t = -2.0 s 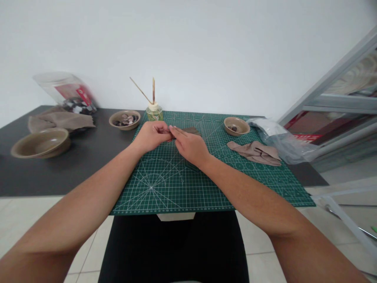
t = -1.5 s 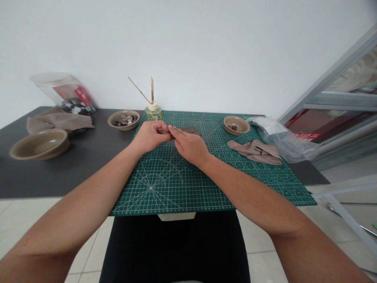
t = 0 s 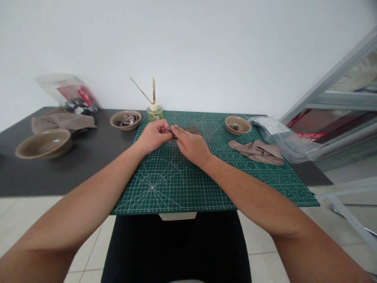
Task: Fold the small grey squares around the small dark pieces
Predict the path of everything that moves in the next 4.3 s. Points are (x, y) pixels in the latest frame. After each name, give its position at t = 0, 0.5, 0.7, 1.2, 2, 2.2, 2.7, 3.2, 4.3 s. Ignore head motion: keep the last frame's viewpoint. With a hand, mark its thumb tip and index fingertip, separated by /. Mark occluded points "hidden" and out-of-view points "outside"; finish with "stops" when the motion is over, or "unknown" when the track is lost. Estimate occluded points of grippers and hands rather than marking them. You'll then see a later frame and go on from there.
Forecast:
left hand: (175, 136)/(168, 134) (175, 137)/(169, 134) (176, 135)/(169, 133) (175, 135)/(169, 132) (175, 134)/(170, 134) (176, 135)/(168, 133) (176, 134)/(170, 134) (175, 131)/(167, 131) (177, 133)/(173, 127)

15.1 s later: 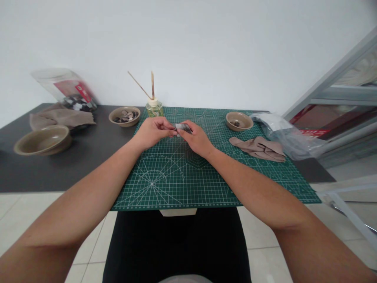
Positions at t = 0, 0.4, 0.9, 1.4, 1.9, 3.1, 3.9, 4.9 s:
small dark piece: (175, 129) (172, 124) (173, 126) (174, 128) (171, 125) hidden hidden (171, 123)
right hand: (177, 130)/(177, 129) (181, 126)/(181, 124) (182, 126)/(178, 123) (179, 131)/(172, 127) (178, 133)/(169, 124) (179, 133)/(169, 121) (179, 133)/(169, 121) (179, 131)/(171, 118)

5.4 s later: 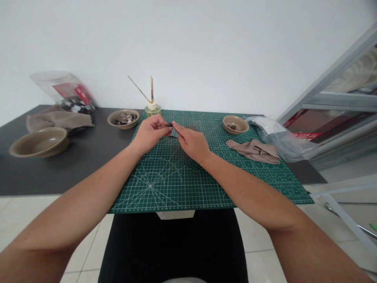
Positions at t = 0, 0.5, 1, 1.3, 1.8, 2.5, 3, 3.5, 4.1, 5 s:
small grey square sheet: (175, 133) (176, 134) (175, 133) (178, 135) (173, 148) stops
small dark piece: (170, 124) (169, 126) (168, 123) (165, 122) (170, 128) (173, 140) (173, 143) hidden hidden hidden
left hand: (172, 131)/(165, 128) (173, 132)/(166, 129) (170, 128)/(161, 126) (168, 126)/(160, 120) (170, 129)/(170, 128) (173, 144)/(173, 139) (172, 153)/(174, 147) (173, 154)/(174, 147) stops
right hand: (179, 134)/(170, 123) (179, 135)/(169, 123) (178, 135)/(169, 124) (177, 136)/(174, 128) (173, 145)/(172, 141) (175, 148)/(177, 142) (176, 151)/(175, 146) (175, 151)/(176, 148) (177, 152)/(178, 152) (175, 153)/(177, 154)

